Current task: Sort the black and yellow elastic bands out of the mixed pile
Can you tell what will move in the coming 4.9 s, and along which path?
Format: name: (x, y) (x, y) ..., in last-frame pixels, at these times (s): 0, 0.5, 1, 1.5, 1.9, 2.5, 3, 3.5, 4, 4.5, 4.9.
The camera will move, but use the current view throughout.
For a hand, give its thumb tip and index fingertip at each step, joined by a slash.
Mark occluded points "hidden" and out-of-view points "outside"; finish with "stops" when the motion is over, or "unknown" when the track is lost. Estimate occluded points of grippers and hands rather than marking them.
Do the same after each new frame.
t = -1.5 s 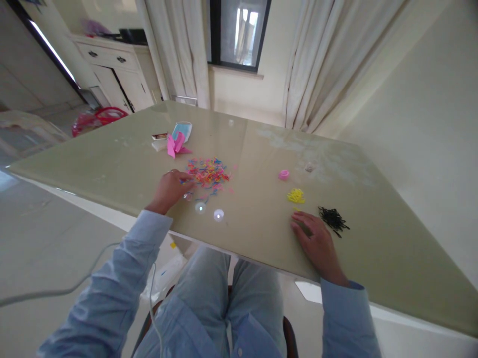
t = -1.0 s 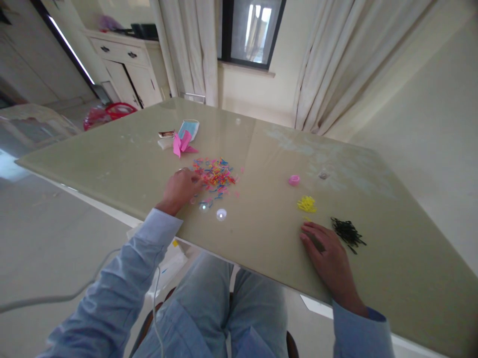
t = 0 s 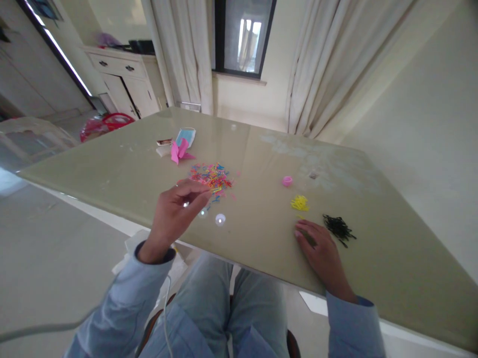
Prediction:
yellow elastic band: (215, 190) (276, 200) (319, 209) (301, 201) hidden hidden hidden hidden hidden hidden hidden
yellow elastic band: hidden hidden hidden hidden hidden hidden hidden hidden (217, 182) (249, 204) (283, 224)
left hand: (212, 194)/(211, 194) (273, 206)/(270, 207) (314, 210)/(316, 210) (299, 204)/(297, 206) (280, 214)/(282, 213) (239, 220)/(243, 222) (237, 216)/(241, 218) (236, 216)/(241, 219) (235, 215)/(240, 217) (234, 214)/(238, 217) (235, 213)/(236, 214)
right hand: (298, 232)/(295, 227) (299, 232)/(293, 226) (298, 233)/(292, 226) (298, 233)/(292, 227) (299, 233)/(294, 227) (269, 207)/(266, 204) (219, 188)/(223, 191) (220, 187)/(220, 189) (218, 184)/(220, 186) (246, 208)/(249, 215) (283, 230)/(282, 235)

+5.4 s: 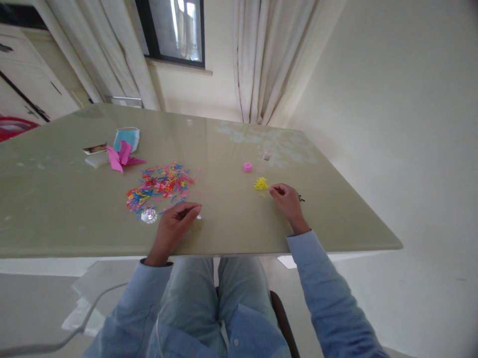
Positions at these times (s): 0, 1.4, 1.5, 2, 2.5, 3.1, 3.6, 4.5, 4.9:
yellow elastic band: hidden hidden hidden hidden hidden hidden hidden (179, 179) (194, 191)
left hand: (200, 208)/(201, 208) (200, 208)/(200, 208) (200, 207)/(200, 208) (199, 207)/(200, 208) (200, 207)/(201, 208) (179, 183)/(183, 180) (179, 185)/(183, 187) (178, 176)/(180, 182) (195, 188)/(196, 194)
right hand: (270, 189)/(269, 192) (268, 197)/(266, 190) (267, 196)/(266, 190) (264, 187)/(263, 188) (264, 190)/(263, 187) (261, 193)/(259, 192) stops

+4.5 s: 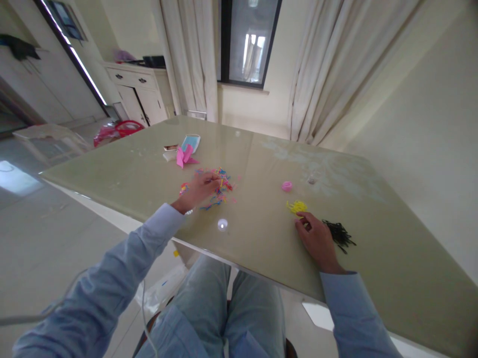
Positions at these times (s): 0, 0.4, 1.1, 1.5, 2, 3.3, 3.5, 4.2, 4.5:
yellow elastic band: (222, 183) (234, 198) (293, 206) (297, 204) hidden hidden hidden hidden hidden
yellow elastic band: hidden hidden hidden hidden hidden (225, 193) (227, 188) (284, 201) (304, 210)
left hand: (222, 181)/(222, 186) (235, 195)/(234, 201) (289, 207)/(291, 210) (294, 204)/(298, 206) (259, 222)/(263, 222) (244, 230)/(246, 232) (244, 229)/(245, 232) (243, 226)/(246, 230) (243, 225)/(246, 228)
right hand: (298, 220)/(295, 214) (298, 221)/(296, 215) (294, 240)/(297, 246) (292, 239)/(295, 244) (294, 238)/(296, 244) (226, 198)/(227, 200) (226, 192)/(232, 196) (284, 203)/(286, 206) (308, 211)/(306, 213)

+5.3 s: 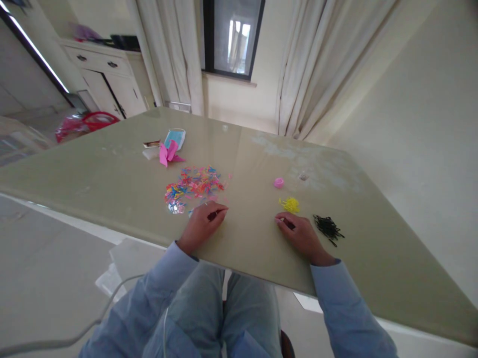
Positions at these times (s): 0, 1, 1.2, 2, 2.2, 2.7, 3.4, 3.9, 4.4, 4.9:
yellow elastic band: hidden hidden (207, 177) (273, 224) (296, 218) (293, 202) hidden hidden hidden hidden
left hand: (224, 211)/(228, 212) (201, 179)/(206, 181) (205, 178)/(207, 180) (273, 221)/(268, 219) (296, 215)/(291, 215) (291, 202)/(293, 203) (248, 223)/(251, 224) (233, 228)/(238, 230) stops
right hand: (278, 220)/(275, 221) (277, 220)/(273, 221) (276, 222)/(273, 222) (275, 224)/(271, 223) (272, 228)/(269, 229) (271, 230)/(268, 232) (273, 228)/(269, 229) (244, 210)/(244, 210) (214, 189)/(211, 191) (222, 191)/(220, 194)

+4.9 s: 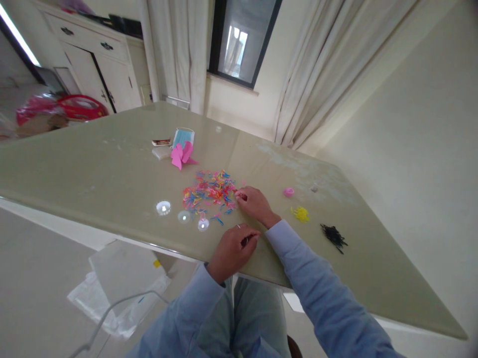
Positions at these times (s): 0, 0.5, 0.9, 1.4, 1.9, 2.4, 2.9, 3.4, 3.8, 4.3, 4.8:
yellow elastic band: hidden hidden hidden (245, 190) (287, 215) (312, 213) (308, 218) hidden hidden hidden hidden
left hand: (257, 237)/(261, 238) (256, 235)/(261, 237) (256, 235)/(261, 236) (256, 234)/(260, 236) (255, 233)/(257, 234) (255, 234)/(255, 233) (255, 232)/(253, 232) (255, 231)/(254, 231) (210, 204)/(210, 200) (190, 200)/(194, 197) (193, 200)/(196, 199)
right hand: (239, 197)/(236, 200) (233, 193)/(233, 199) (231, 192)/(231, 196) (247, 191)/(246, 195) (298, 216)/(288, 215) (317, 215)/(312, 215) (312, 220)/(306, 218) (301, 233)/(294, 232) stops

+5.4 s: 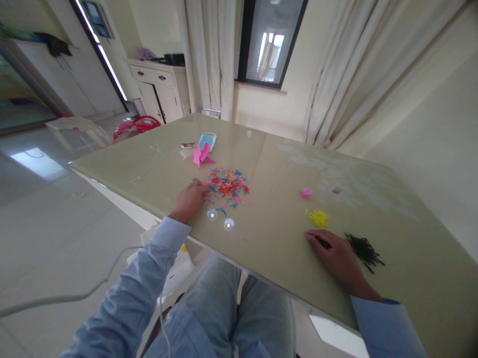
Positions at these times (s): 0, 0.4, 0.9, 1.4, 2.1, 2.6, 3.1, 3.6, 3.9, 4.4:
yellow elastic band: hidden hidden (209, 186) (232, 200) (314, 213) (316, 212) hidden hidden hidden hidden
left hand: (206, 192)/(210, 194) (208, 192)/(212, 194) (210, 187)/(209, 189) (238, 202)/(236, 207) (312, 211)/(311, 214) (313, 210)/(315, 214) (272, 230)/(275, 228) (247, 231)/(249, 234) (245, 230)/(247, 234) (250, 244)/(253, 245)
right hand: (310, 236)/(305, 235) (310, 236)/(306, 235) (309, 236)/(306, 235) (310, 236)/(305, 235) (304, 239)/(298, 238) (302, 242)/(296, 240) (305, 239)/(299, 238) (305, 232)/(301, 232) (275, 216)/(272, 217) (214, 195)/(212, 191)

